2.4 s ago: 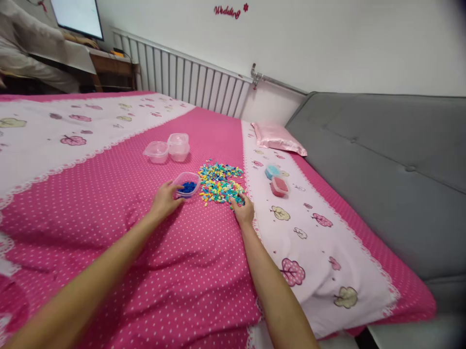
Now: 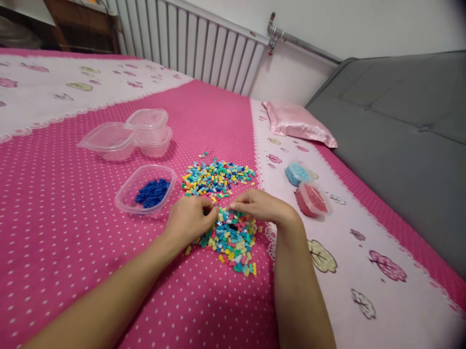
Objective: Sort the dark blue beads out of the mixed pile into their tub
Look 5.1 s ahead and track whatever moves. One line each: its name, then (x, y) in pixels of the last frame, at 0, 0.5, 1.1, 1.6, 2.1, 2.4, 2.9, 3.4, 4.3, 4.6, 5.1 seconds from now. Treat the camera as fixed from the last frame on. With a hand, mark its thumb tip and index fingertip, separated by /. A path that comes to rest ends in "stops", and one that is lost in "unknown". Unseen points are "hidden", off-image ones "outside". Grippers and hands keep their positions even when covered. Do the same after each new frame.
left hand: (216, 208)/(211, 218) (202, 198)/(208, 194) (206, 200)/(205, 194) (199, 187)/(207, 187) (189, 179)/(213, 185) (192, 180)/(219, 193) stops
right hand: (229, 206)/(243, 218) (232, 191)/(224, 188) (222, 192)/(215, 188) (221, 191)/(217, 187) (223, 192)/(219, 190) (227, 182)/(223, 179) (218, 187)/(209, 184) (236, 187)/(229, 183) (234, 190)/(230, 186) (230, 186)/(227, 182) (218, 190)/(211, 184)

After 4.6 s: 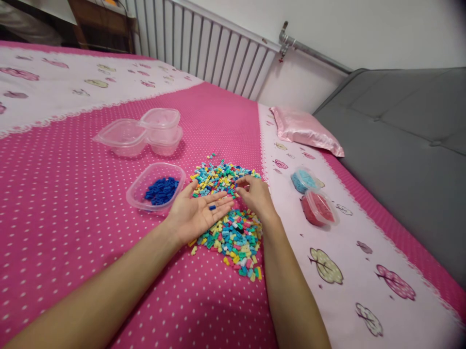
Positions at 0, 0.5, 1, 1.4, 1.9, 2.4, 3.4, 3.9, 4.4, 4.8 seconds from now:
handful of dark blue beads: (212, 207) (212, 207) (214, 205) (213, 205) (211, 205) (211, 205) (213, 205) (215, 214) stops
left hand: (201, 182)/(225, 193) (201, 182)/(226, 192) (200, 182)/(225, 193) (201, 184)/(223, 192) (200, 186)/(218, 192) (202, 186)/(222, 194) (201, 184)/(224, 193) (214, 190)/(231, 201) (215, 199)/(225, 207) (214, 196)/(225, 205)
right hand: (238, 188)/(235, 184) (228, 191)/(221, 185) (236, 186)/(229, 179) (228, 193)/(224, 186) (228, 193)/(225, 189) (231, 190)/(228, 185) (229, 190)/(226, 181) (234, 184)/(226, 179) (219, 198)/(212, 193) (219, 200)/(213, 196)

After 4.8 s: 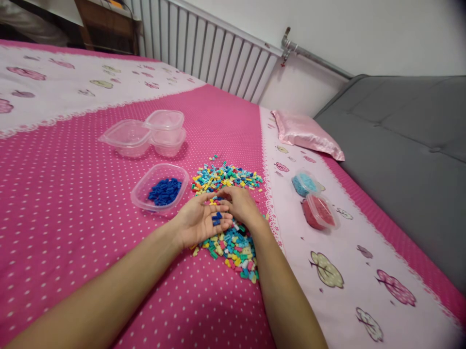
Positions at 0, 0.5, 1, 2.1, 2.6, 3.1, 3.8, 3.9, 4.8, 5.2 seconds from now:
handful of dark blue beads: (216, 218) (217, 218) (217, 218) (215, 219) (216, 215) (203, 213) (165, 259) (158, 262) (162, 253) (165, 248)
left hand: (218, 198)/(228, 206) (217, 197)/(230, 206) (216, 197)/(230, 206) (216, 199)/(226, 200) (218, 196)/(227, 198) (199, 192)/(213, 197) (159, 240)/(167, 238) (157, 242)/(164, 239) (151, 235)/(168, 224) (152, 232)/(168, 219)
right hand: (222, 201)/(215, 197) (226, 203)/(221, 199) (238, 194)/(235, 189) (229, 192)/(226, 182) (226, 207)/(221, 206) (212, 261)/(213, 253) (160, 285)/(158, 267) (155, 278)/(155, 255) (214, 200)/(209, 193) (223, 199)/(219, 196)

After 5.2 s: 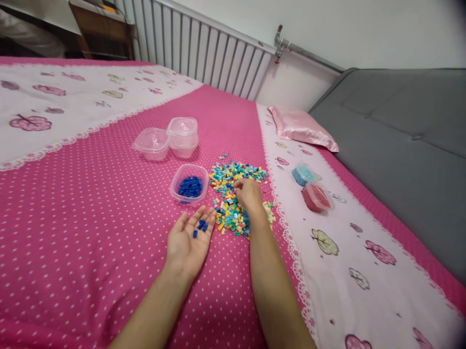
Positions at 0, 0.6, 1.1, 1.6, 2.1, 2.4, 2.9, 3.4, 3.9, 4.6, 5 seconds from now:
right hand: (238, 190)/(233, 187) (232, 188)/(228, 182) (233, 183)/(231, 180) (219, 201)/(212, 197) (235, 185)/(228, 180) (231, 189)/(224, 184) (231, 189)/(226, 185) (231, 189)/(227, 186) (227, 192)/(222, 186) (216, 202)/(206, 198) (222, 181)/(221, 171)

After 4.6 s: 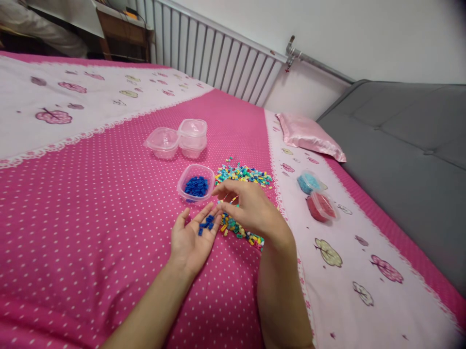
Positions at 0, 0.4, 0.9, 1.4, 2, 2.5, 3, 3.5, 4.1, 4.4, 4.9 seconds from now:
right hand: (222, 202)/(212, 197) (228, 183)/(228, 172) (222, 199)/(218, 191) (235, 186)/(231, 183) (227, 189)/(224, 186) (231, 185)/(229, 184) (238, 177)/(234, 175) (220, 207)/(211, 207) (241, 180)/(236, 175) (232, 187)/(228, 179) (238, 188)/(231, 189)

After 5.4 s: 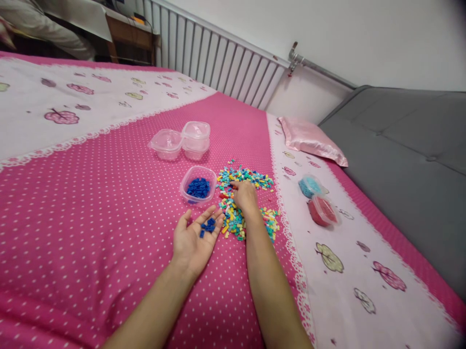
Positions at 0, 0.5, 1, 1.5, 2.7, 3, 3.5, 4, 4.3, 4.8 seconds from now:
right hand: (236, 189)/(230, 183) (233, 190)/(232, 186) (236, 186)/(235, 185) (235, 182)/(229, 181) (238, 185)/(243, 177) (228, 187)/(230, 181) (245, 190)/(241, 192) (239, 200)/(232, 196) (240, 200)/(234, 196) (252, 177)/(247, 172)

